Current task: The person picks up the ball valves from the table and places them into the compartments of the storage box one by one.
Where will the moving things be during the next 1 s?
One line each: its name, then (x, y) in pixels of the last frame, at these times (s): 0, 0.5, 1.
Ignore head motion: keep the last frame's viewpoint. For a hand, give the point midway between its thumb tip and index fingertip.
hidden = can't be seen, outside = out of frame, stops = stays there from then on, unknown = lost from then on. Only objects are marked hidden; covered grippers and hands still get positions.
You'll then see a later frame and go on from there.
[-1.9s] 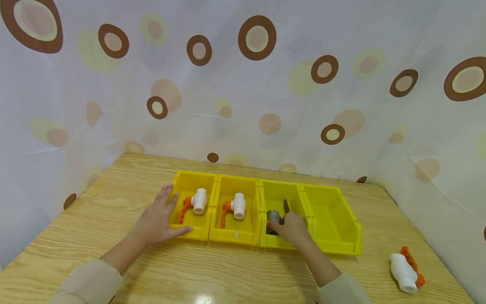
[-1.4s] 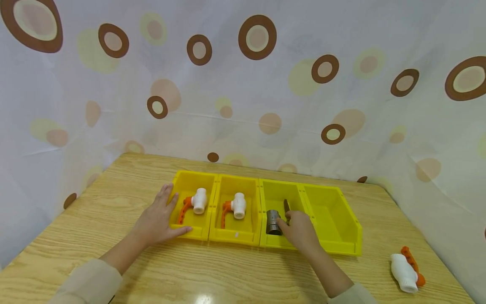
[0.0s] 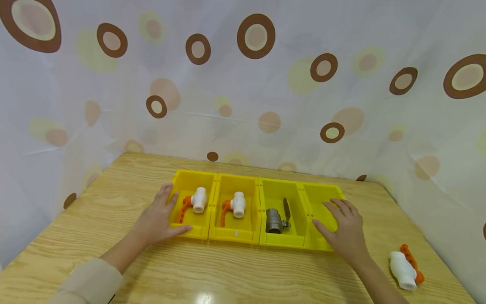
right hand: (321, 211) (335, 214) (351, 217)

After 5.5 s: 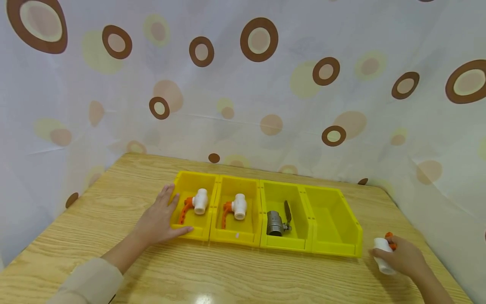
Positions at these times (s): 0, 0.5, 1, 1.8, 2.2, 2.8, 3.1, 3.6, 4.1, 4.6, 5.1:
large white ball valve with orange handle: hidden hidden (385, 242) (375, 230) (369, 228) (357, 223) (349, 221) (341, 222) (335, 225) (332, 224) (329, 224)

